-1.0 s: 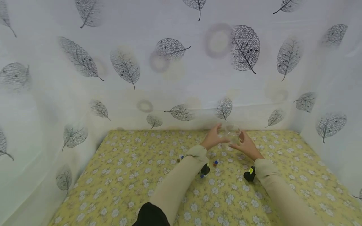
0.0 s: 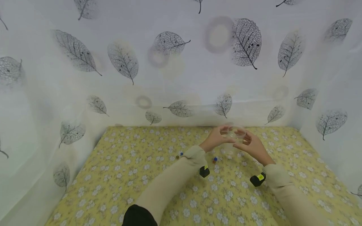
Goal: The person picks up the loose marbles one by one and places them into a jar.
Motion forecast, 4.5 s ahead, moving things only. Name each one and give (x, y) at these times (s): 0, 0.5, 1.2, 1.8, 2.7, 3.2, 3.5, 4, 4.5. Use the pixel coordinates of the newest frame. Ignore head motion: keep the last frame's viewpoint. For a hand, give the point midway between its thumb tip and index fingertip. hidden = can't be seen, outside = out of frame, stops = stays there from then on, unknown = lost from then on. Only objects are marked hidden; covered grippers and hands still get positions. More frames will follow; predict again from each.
clear glass jar: (232, 141) (226, 155) (221, 176) (222, 177) (224, 180) stops
left hand: (234, 134) (225, 148) (220, 171) (214, 170) (177, 151) (180, 156) (180, 157) (178, 158) (184, 154)
right hand: (235, 137) (227, 152) (222, 173) (222, 175) (225, 175) stops

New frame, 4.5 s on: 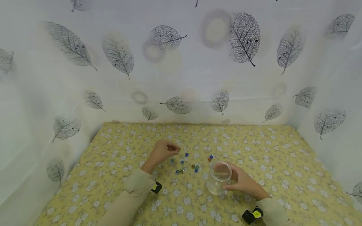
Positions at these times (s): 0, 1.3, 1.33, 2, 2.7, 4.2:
amber marble: (178, 151) (219, 171) (219, 171) hidden hidden hidden
left hand: (179, 152) (219, 170) (220, 171) (219, 171) (192, 159) (175, 162)

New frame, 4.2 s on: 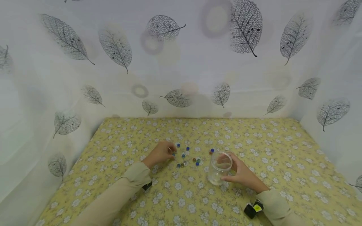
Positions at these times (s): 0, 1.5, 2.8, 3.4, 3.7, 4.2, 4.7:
pale blue marble: (174, 155) (183, 154) (216, 160) hidden hidden hidden hidden
left hand: (176, 156) (182, 154) (217, 161) (214, 160) (195, 149) (179, 145) (180, 148)

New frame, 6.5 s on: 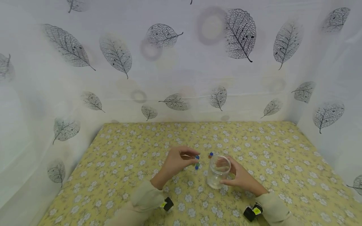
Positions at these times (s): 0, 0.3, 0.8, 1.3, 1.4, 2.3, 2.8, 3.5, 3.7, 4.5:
deep blue marble: (197, 158) (208, 162) (214, 163) (216, 178) stops
gray-blue marble: (182, 159) (182, 159) (182, 159) (182, 159) (182, 159) (182, 159) (182, 159) (183, 159) (183, 158) (203, 157)
left hand: (199, 158) (211, 163) (217, 164) (213, 163) (211, 162) (179, 155) (182, 160) (184, 161) (184, 159) (205, 157)

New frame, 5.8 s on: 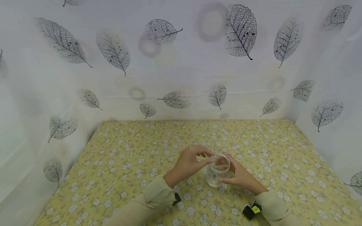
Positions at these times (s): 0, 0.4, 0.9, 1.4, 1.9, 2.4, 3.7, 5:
teal marble: (177, 168) (177, 168) (177, 168) (177, 168) (176, 167) (176, 166) (181, 154) (212, 159)
left hand: (213, 159) (203, 153) (186, 158) (179, 170) (177, 169) (177, 169) (181, 157) (214, 161)

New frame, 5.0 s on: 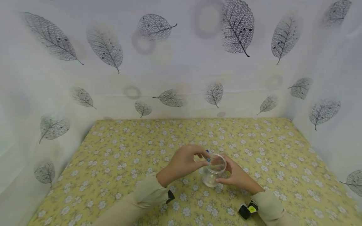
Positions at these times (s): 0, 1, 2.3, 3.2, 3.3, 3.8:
olive green marble: (176, 167) (176, 167) (175, 166) (173, 161) (175, 159) (194, 158)
left hand: (210, 162) (184, 157) (175, 170) (172, 164) (175, 161) (195, 159)

